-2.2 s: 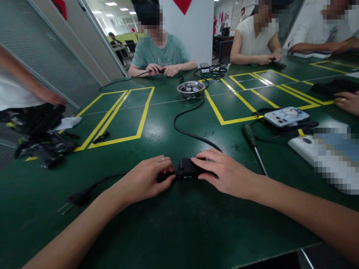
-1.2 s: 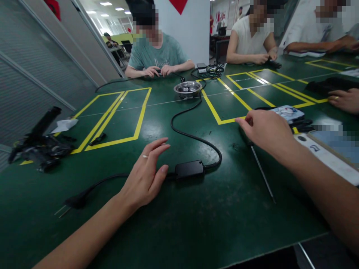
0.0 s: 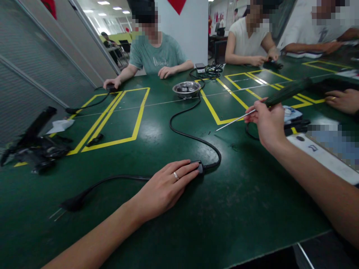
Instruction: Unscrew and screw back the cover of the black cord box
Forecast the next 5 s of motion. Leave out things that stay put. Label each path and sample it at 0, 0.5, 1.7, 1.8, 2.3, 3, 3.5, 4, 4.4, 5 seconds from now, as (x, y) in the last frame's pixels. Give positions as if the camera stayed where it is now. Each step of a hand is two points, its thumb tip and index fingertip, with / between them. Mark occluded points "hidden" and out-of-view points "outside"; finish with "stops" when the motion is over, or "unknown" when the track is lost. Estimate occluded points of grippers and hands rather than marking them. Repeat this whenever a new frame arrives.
green-handled screwdriver: (263, 106) (262, 111) (248, 125) (247, 125) (249, 124) (243, 124) (247, 125) (243, 122) (245, 124) (246, 123)
small black screw: (217, 137) (204, 145) (200, 161) (200, 161) (200, 163) (200, 162) hidden hidden hidden hidden
right hand: (256, 102)/(259, 103) (257, 106)/(260, 108) (246, 116)/(249, 122) (246, 118)/(249, 122) (245, 117)/(249, 120) (249, 114)/(242, 114) (249, 107)/(244, 117) (243, 109)/(241, 118) (246, 112)/(244, 114) (253, 112)/(243, 111)

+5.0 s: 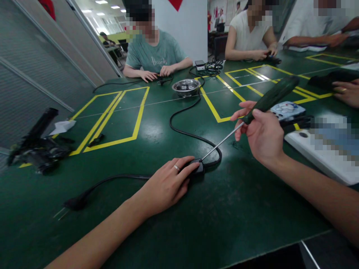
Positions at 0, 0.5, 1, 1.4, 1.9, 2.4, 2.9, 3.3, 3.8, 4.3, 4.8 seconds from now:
green-handled screwdriver: (247, 120) (250, 119) (283, 105) (278, 106) (279, 111) (231, 129) (224, 136) (227, 134) (225, 139) stops
left hand: (187, 180)/(199, 165) (193, 180)/(200, 164) (190, 179)/(200, 163) (180, 178)/(186, 160) (181, 185)/(188, 162) (172, 167)/(181, 166) (172, 168)/(181, 170) (174, 173)/(180, 170) (173, 172)/(180, 168) stops
right hand: (254, 108)/(243, 108) (252, 105)/(250, 110) (280, 87)/(283, 88) (275, 90)/(275, 91) (282, 91)/(282, 91) (237, 117)/(231, 124) (230, 123)/(224, 130) (235, 121)/(229, 126) (228, 135)/(224, 132) (228, 129)/(223, 133) (225, 131)/(226, 143)

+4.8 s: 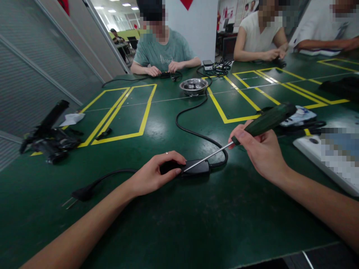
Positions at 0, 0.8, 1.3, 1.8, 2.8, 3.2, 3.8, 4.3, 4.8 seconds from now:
green-handled screwdriver: (237, 140) (237, 141) (252, 125) (251, 149) (256, 157) (252, 147) stops
black cord box cover: (196, 167) (196, 167) (196, 167) (180, 160) (125, 130) (192, 168) (211, 152) (230, 139) (242, 133)
black cord box base shell: (196, 173) (196, 173) (196, 173) (182, 167) (127, 136) (128, 141) stops
black power cord with circuit board: (196, 170) (196, 170) (196, 170) (179, 163) (125, 133) (128, 135) (128, 135) (126, 136) (125, 138)
left hand: (181, 170)/(186, 165) (180, 170)/(186, 164) (183, 167)/(188, 157) (183, 170)/(186, 149) (137, 136)/(128, 126) (194, 182)/(198, 161) (181, 168)/(183, 147) (131, 140)/(125, 137) (133, 141)/(124, 138)
right hand: (236, 131)/(236, 143) (241, 130)/(239, 127) (260, 104)/(247, 109) (229, 134)/(233, 138) (233, 132)/(238, 127) (210, 191)/(199, 157) (218, 151)/(214, 145) (235, 122)/(223, 128) (249, 122)/(235, 123)

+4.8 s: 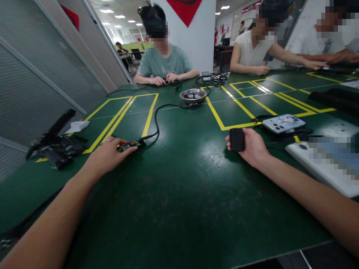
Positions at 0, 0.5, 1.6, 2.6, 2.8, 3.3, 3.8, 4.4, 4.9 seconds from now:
black cord box cover: (237, 140) (217, 149) (220, 147) stops
black cord box base shell: (134, 149) (134, 149) (188, 176) (190, 179) stops
black power cord with circuit board: (128, 145) (119, 136) (139, 143) (186, 166) (188, 172) stops
left hand: (136, 147)/(127, 145) (130, 140)/(114, 136) (149, 145)/(138, 141) (186, 178)/(182, 164) (191, 185)/(187, 169) (190, 184)/(192, 166) (190, 184)/(192, 168) stops
right hand: (243, 129)/(231, 130) (210, 155)/(206, 141) (195, 182)/(187, 169) (205, 171)/(197, 155) (204, 171)/(197, 166) (206, 170)/(199, 166) (205, 171)/(199, 170) (207, 172)/(203, 171) (207, 172)/(205, 173)

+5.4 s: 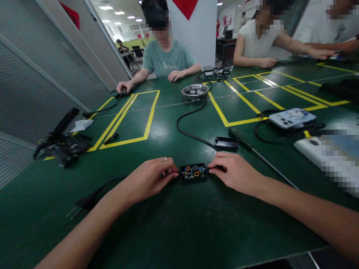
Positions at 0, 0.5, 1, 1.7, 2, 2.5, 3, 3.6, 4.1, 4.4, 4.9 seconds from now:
black cord box cover: (227, 143) (227, 143) (227, 146) (234, 132) (224, 144) (216, 156) (197, 167) (191, 171) (194, 167) stops
left hand: (176, 174)/(175, 177) (178, 176)/(178, 175) (178, 175)/(178, 175) (178, 175)/(178, 175) (178, 176)/(178, 175) (178, 176)/(178, 175) (177, 177)/(177, 176) (187, 182)/(191, 165) (189, 178)/(195, 160) (191, 184)/(192, 159) (195, 178)/(203, 160)
right hand: (211, 171)/(208, 169) (226, 145)/(225, 137) (226, 152)/(226, 138) (235, 133)/(231, 122) (226, 141)/(218, 132) (219, 164)/(213, 149) (201, 178)/(196, 157) (199, 183)/(192, 161) (201, 177)/(196, 163) (223, 142)/(222, 137) (236, 140)/(245, 141)

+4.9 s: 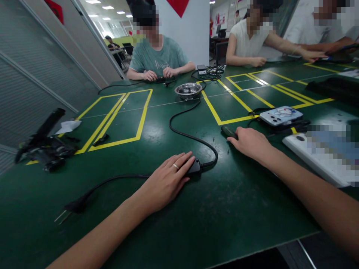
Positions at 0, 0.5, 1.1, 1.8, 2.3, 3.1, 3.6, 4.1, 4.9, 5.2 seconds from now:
green-handled screwdriver: (245, 147) (243, 134) (265, 112) (260, 114) (260, 114) (249, 124) (251, 123) (251, 124) (242, 129) (244, 130)
small black screw: (214, 140) (214, 140) (214, 140) (217, 142) (211, 142) (196, 159) (198, 158) (198, 160) hidden hidden
left hand: (188, 177)/(196, 159) (186, 179)/(197, 170) (186, 179)/(198, 169) (187, 179)/(198, 168) (187, 180)/(198, 169) (187, 179)/(197, 167) (187, 178)/(198, 166) (187, 178)/(197, 164) (190, 177)/(200, 160) (190, 178)/(198, 161)
right hand: (229, 138)/(238, 139) (239, 108)/(235, 126) (270, 98)/(269, 102) (251, 110)/(260, 101) (252, 110)/(259, 101) (249, 114)/(249, 112) (250, 112)/(252, 112) (249, 114)/(251, 113) (240, 119)/(241, 118) (245, 117)/(244, 117)

